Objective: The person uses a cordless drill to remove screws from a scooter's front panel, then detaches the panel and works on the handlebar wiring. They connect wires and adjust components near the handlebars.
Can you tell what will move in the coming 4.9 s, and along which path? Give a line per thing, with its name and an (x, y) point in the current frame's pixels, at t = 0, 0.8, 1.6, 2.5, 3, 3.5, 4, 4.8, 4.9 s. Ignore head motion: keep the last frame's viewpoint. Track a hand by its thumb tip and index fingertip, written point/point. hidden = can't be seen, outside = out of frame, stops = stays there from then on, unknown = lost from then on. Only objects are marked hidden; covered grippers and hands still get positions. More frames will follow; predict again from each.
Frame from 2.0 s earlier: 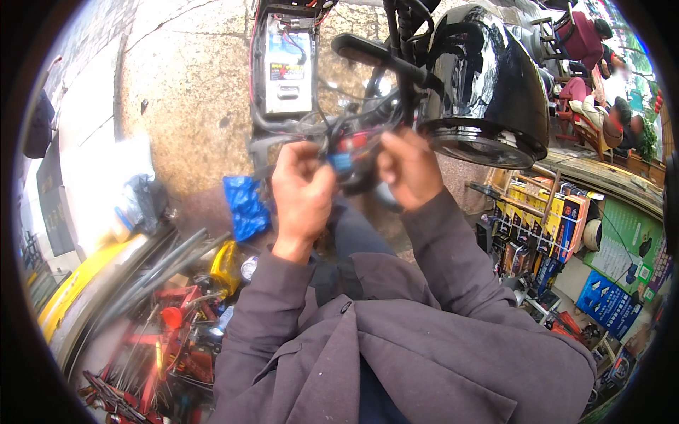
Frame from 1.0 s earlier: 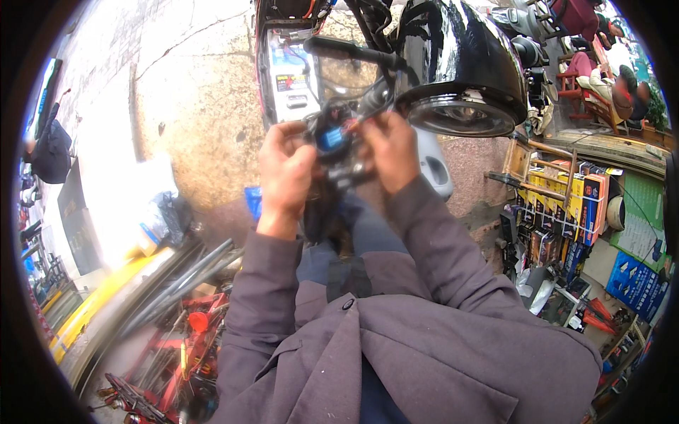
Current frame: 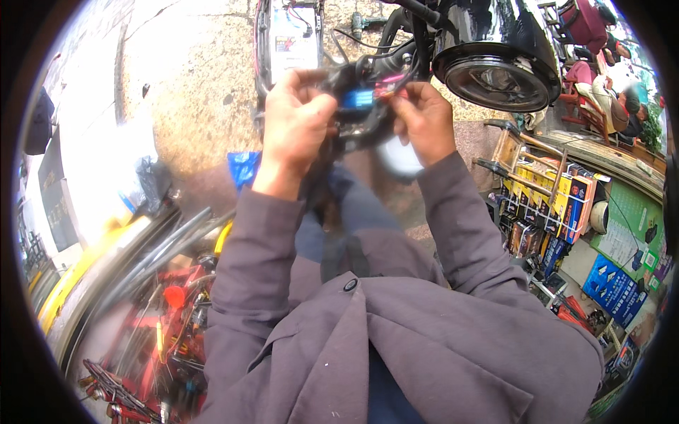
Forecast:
black wire bundle with blue and red connectors: (361, 95) (362, 87) (358, 85) (350, 80) (349, 84) (356, 79) (350, 87) (355, 96) (355, 96)
left hand: (329, 101)/(326, 74) (340, 91)/(337, 77) (335, 90)/(334, 77) (323, 80)/(324, 70) (322, 76)/(321, 67) (340, 58)/(338, 54) (339, 83)/(339, 80) (340, 105)/(338, 104) (341, 105)/(339, 104)
right hand: (390, 97)/(394, 95) (387, 93)/(389, 90) (385, 85)/(381, 88) (389, 95)/(385, 95) (389, 92)/(385, 96) (386, 83)/(383, 83) (371, 83)/(373, 83) (377, 94)/(377, 85) (375, 94)/(375, 86)

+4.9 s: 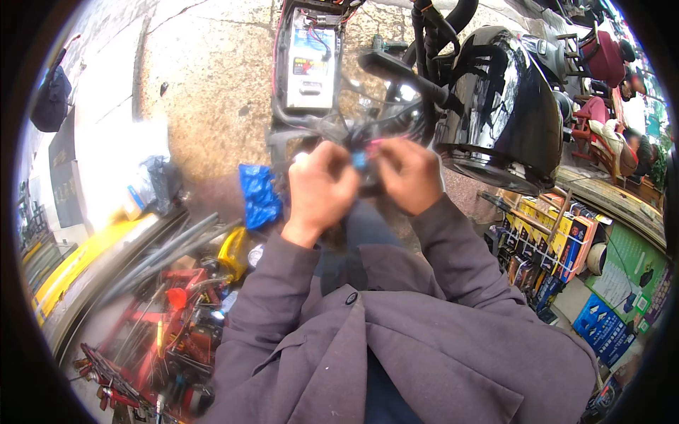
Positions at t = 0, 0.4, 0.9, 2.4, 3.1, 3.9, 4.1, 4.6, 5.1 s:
black wire bundle with blue and red connectors: (361, 156) (367, 165) (364, 158) (357, 141) (353, 140) (351, 117) (353, 117) (345, 115) (352, 126)
left hand: (346, 164)/(345, 163) (354, 173)/(354, 171) (358, 170)/(355, 162) (348, 155)/(339, 134) (339, 151)/(337, 132) (357, 107)/(362, 105) (358, 108)/(360, 108) (349, 106)/(355, 104) (349, 115)/(351, 114)
right hand: (380, 155)/(380, 148) (390, 169)/(387, 160) (371, 185)/(367, 173) (376, 122)/(375, 111) (376, 113)/(377, 115) (362, 95)/(360, 96) (359, 96)/(359, 94) (349, 96)/(349, 92) (369, 120)/(354, 108)

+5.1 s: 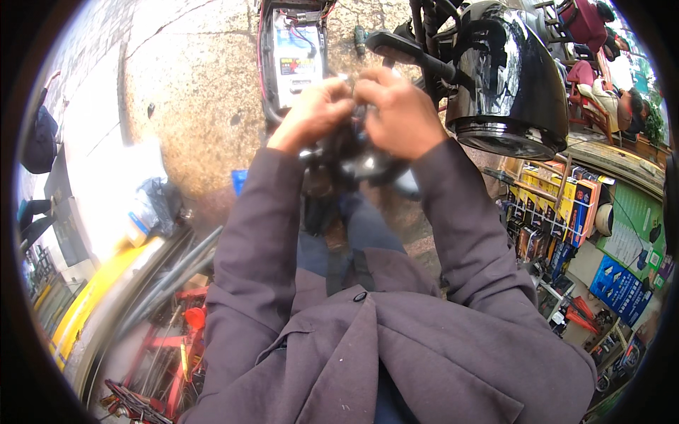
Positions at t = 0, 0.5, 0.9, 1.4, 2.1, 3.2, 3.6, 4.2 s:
black wire bundle with blue and red connectors: (355, 114) (353, 121) (349, 116) (354, 120) (363, 128) stops
left hand: (350, 104)/(352, 104) (339, 108)/(335, 106) (341, 101)/(339, 101) (349, 105)/(345, 105) (348, 103)/(345, 101) stops
right hand: (374, 106)/(357, 95) (373, 123)/(366, 111) (366, 129)/(358, 123) (367, 130)/(358, 120) (393, 130)/(392, 124) (363, 142)/(359, 139) (366, 138)/(363, 130) (374, 132)/(377, 130)

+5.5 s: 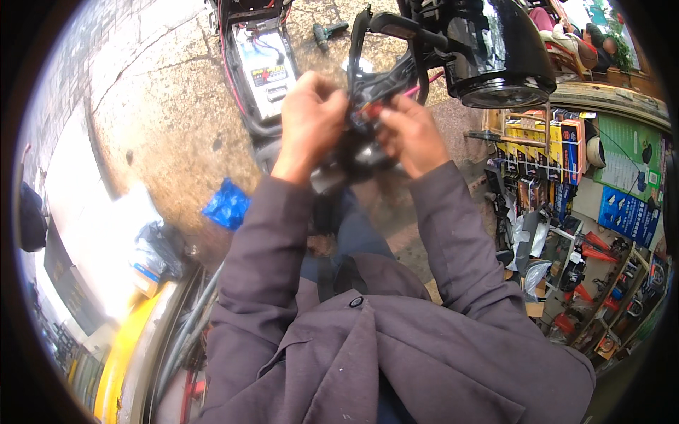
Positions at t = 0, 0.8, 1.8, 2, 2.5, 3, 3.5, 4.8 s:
black wire bundle with blue and red connectors: (359, 114) (358, 110) (355, 112) (353, 115) (399, 136) (407, 113) (405, 110) (380, 126)
left hand: (339, 92)/(334, 94) (353, 99)/(346, 97) (335, 112)/(347, 104) (337, 108)/(343, 103) (384, 118)/(382, 114) (409, 135)/(403, 135) (408, 128)/(403, 129) (371, 109)/(373, 116)
right hand: (382, 110)/(373, 110) (360, 122)/(370, 111) (374, 110)/(377, 110) (371, 116)/(377, 112) (381, 138)/(393, 127) (410, 150)/(420, 143) (408, 155)/(416, 145) (393, 148)/(395, 135)

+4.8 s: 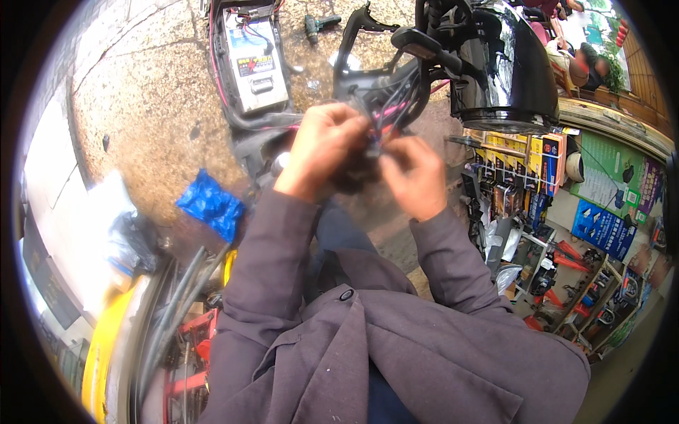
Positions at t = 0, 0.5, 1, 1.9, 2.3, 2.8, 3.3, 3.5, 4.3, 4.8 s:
black wire bundle with blue and red connectors: (375, 138) (372, 135) (363, 128) (372, 110) (371, 109) (369, 112) (356, 127) (357, 126) (353, 124) (341, 120)
left hand: (367, 120)/(368, 127) (360, 136)/(357, 132) (355, 134)/(354, 133) (361, 118)/(358, 113) (358, 115)/(354, 112) (360, 114)/(353, 112) (345, 115)/(343, 114) (348, 118)/(346, 114) (347, 124)/(344, 116) (325, 111)/(328, 106)
right hand: (385, 161)/(388, 148) (376, 148)/(379, 140) (372, 137)/(375, 133) (374, 122)/(377, 121) (378, 123)/(379, 120) (365, 119)/(366, 111) (364, 134)/(367, 131) (364, 141)/(367, 136) (361, 142)/(365, 138) (356, 140)/(362, 134)

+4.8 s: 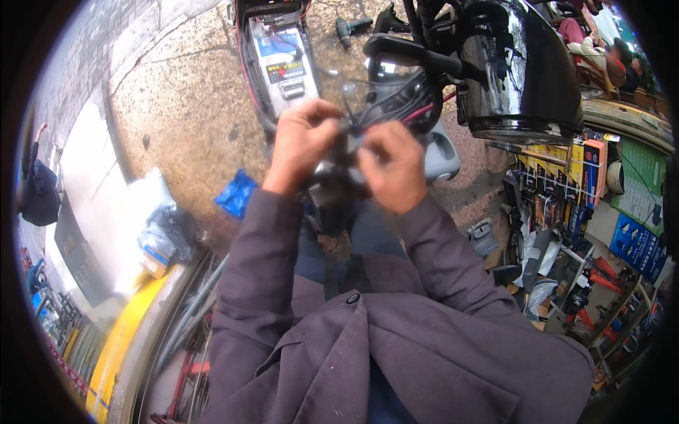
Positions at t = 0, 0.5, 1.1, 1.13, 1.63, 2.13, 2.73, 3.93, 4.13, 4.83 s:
black wire bundle with blue and red connectors: (351, 131) (351, 129) (356, 128) (356, 128) (362, 130) (363, 132) (361, 135) (371, 95) (370, 95) (396, 89)
black protective wiring sleeve: hidden hidden hidden hidden hidden hidden hidden (349, 114) (349, 107) (367, 86)
left hand: (337, 122)/(340, 117) (341, 122)/(344, 117) (347, 130)/(349, 125) (347, 130)/(349, 125) (352, 133)/(354, 129) (356, 137)/(356, 131) (353, 145)/(347, 140) (338, 145)/(331, 117) (341, 119)/(338, 104) (342, 91)/(340, 82)
right hand: (365, 152)/(369, 146) (361, 142)/(365, 140) (361, 137)/(362, 136) (362, 137)/(362, 136) (364, 139)/(367, 142) (362, 140)/(368, 142) (363, 139)/(369, 140) (371, 91)/(372, 96) (344, 116)/(334, 84) (374, 138)/(384, 129)

